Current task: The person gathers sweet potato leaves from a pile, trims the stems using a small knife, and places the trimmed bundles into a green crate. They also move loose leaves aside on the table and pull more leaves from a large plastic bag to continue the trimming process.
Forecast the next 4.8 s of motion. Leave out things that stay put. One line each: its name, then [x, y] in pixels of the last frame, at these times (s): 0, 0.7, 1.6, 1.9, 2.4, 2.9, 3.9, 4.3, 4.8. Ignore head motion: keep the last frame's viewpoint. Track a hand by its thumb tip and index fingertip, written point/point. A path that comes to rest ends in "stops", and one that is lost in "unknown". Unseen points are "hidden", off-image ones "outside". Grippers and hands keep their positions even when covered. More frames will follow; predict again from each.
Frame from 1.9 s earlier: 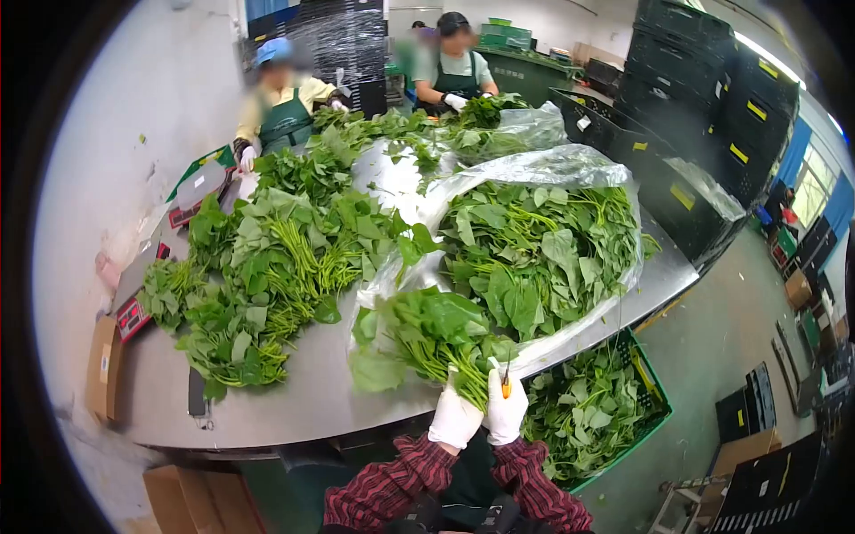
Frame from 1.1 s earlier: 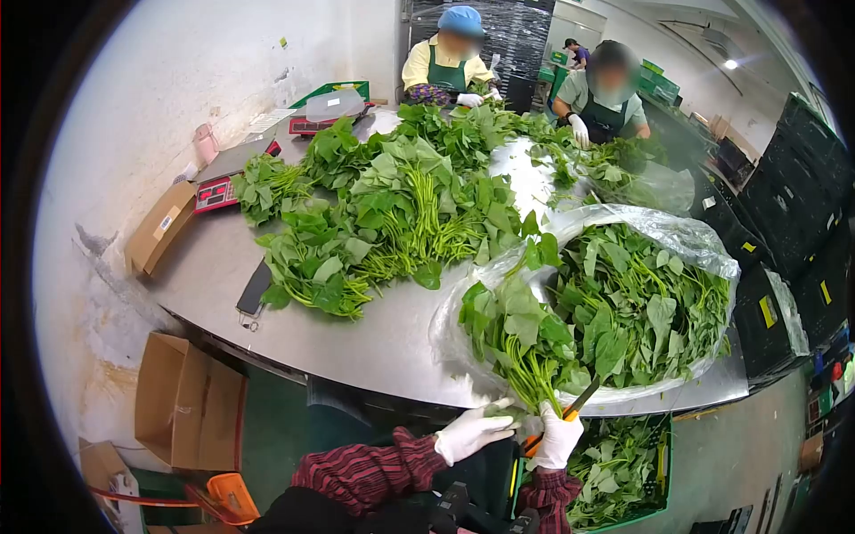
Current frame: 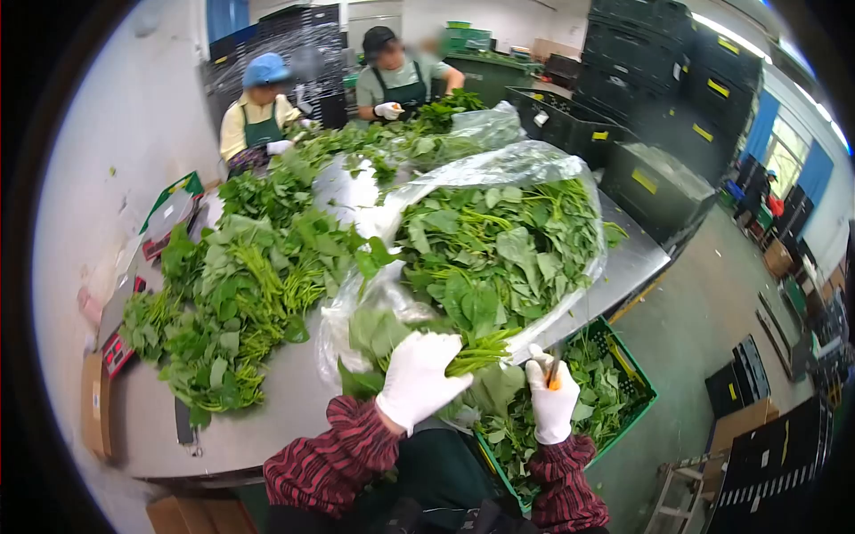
orange-handled knife: [553, 379] [546, 424] [567, 411] [536, 417] [524, 418] [545, 425] [546, 425] [546, 412] [529, 401]
bunch of sweet potato leaves: [425, 354] [510, 418] [221, 335] [198, 348] [215, 339] stops
large clear plastic bag: [468, 260] [468, 260] [468, 260] [468, 260] [468, 260] [468, 260] [474, 262] [462, 265] [441, 245]
left hand: [465, 375]/[457, 353] [504, 400]/[499, 386] [260, 362]/[250, 334] [230, 371]/[233, 337] [341, 336]/[356, 315] [435, 286]/[454, 266] [398, 232]/[408, 200] [374, 214]/[373, 214] [358, 202]/[356, 206]
right hand: [529, 367]/[533, 358] [537, 422]/[543, 427] [552, 408]/[558, 410] [524, 415]/[533, 411] [510, 420]/[523, 413] [532, 423]/[543, 423] [532, 423]/[543, 422] [532, 411]/[538, 410] [510, 394]/[506, 398]

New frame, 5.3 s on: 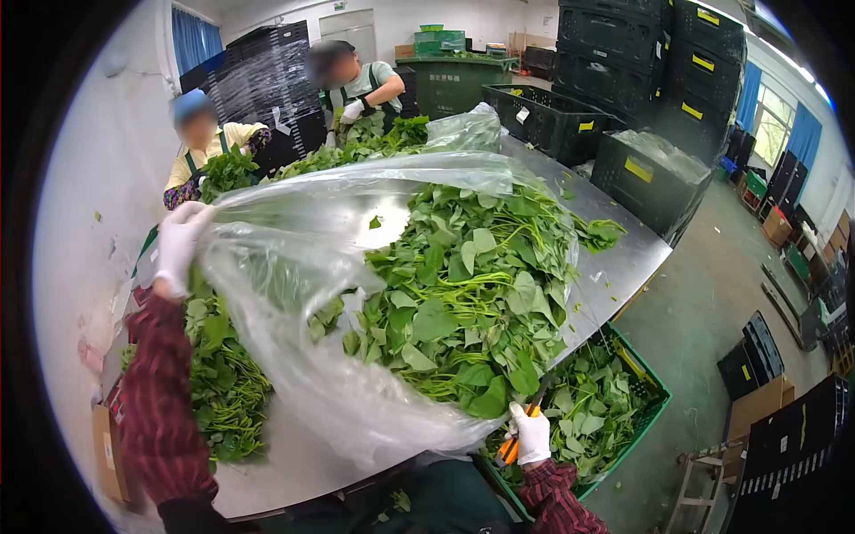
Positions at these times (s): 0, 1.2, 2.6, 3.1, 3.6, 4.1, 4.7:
orange-handled knife: [532, 413] [570, 431] [539, 426] [519, 439] [582, 437] [562, 435] [545, 443]
large clear plastic bag: [354, 287] [404, 309] stops
bunch of sweet potato leaves: hidden [373, 343] [373, 343] [373, 343] [380, 345] [380, 369] [373, 382]
left hand: [213, 216]/[214, 218] [417, 330]/[445, 285] [413, 408]/[405, 378] [476, 473]/[475, 454] [433, 352]/[429, 310] [412, 413]/[416, 370] [414, 407]/[444, 382]
right hand: [512, 404]/[517, 411] [561, 424]/[549, 429] [516, 423]/[516, 417] [491, 439]/[483, 439] [565, 440]/[587, 426] [546, 437]/[561, 423] [528, 447]/[540, 434]

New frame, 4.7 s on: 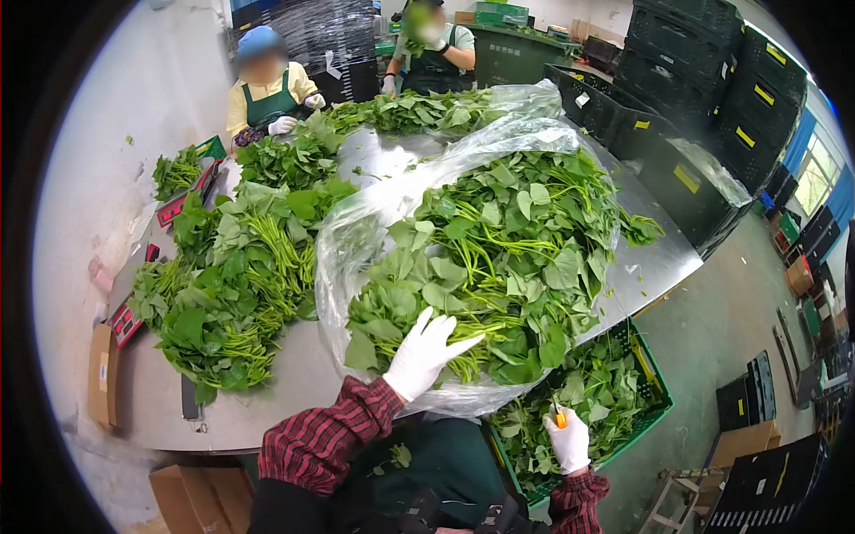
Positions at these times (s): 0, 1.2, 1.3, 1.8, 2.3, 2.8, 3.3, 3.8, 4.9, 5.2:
orange-handled knife: [560, 418] [532, 373] [534, 366] [486, 334] [568, 328] [522, 396] [540, 425] [546, 442] [579, 449] [576, 455]
bunch of sweet potato leaves: [407, 323] [402, 316] [398, 315] [405, 321] [380, 287] [449, 408] [504, 460] [518, 462] [516, 469] [514, 469]
left hand: [444, 355]/[481, 334] [420, 347]/[428, 299] [409, 344]/[412, 300] [421, 364]/[449, 331] [376, 300]/[362, 257] [452, 403]/[451, 348] [514, 444]/[517, 423] [531, 447]/[539, 427] [532, 459]/[531, 436] [526, 465]/[532, 436]
right hand: [543, 418]/[557, 407] [511, 367]/[507, 358] [512, 358]/[508, 348] [460, 327]/[452, 331] [545, 317]/[537, 317] [498, 391]/[512, 390] [525, 424]/[531, 420] [552, 439]/[558, 431] [578, 452]/[580, 448] [574, 458]/[579, 459]

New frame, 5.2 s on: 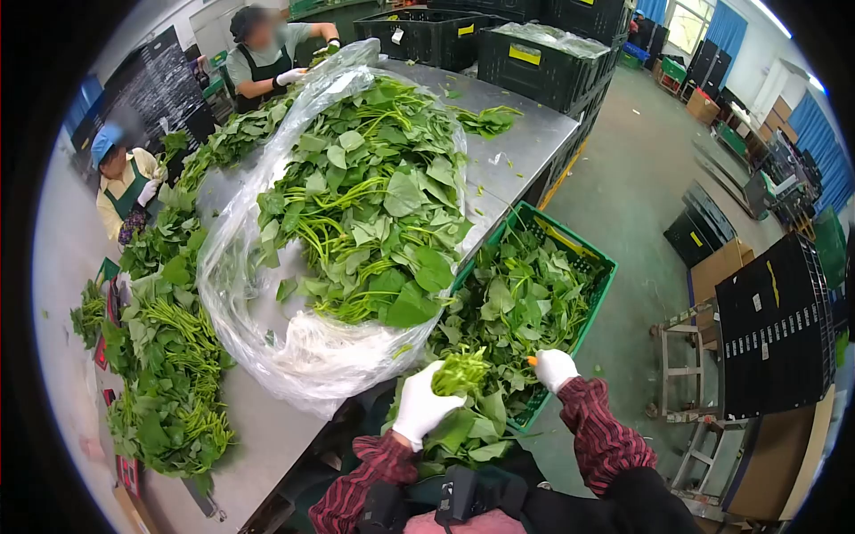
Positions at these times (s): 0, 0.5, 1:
orange-handled knife: [532, 360] [493, 364] [518, 342]
right hand: [531, 364]/[537, 363] [484, 357]/[488, 354] [515, 344]/[518, 342]

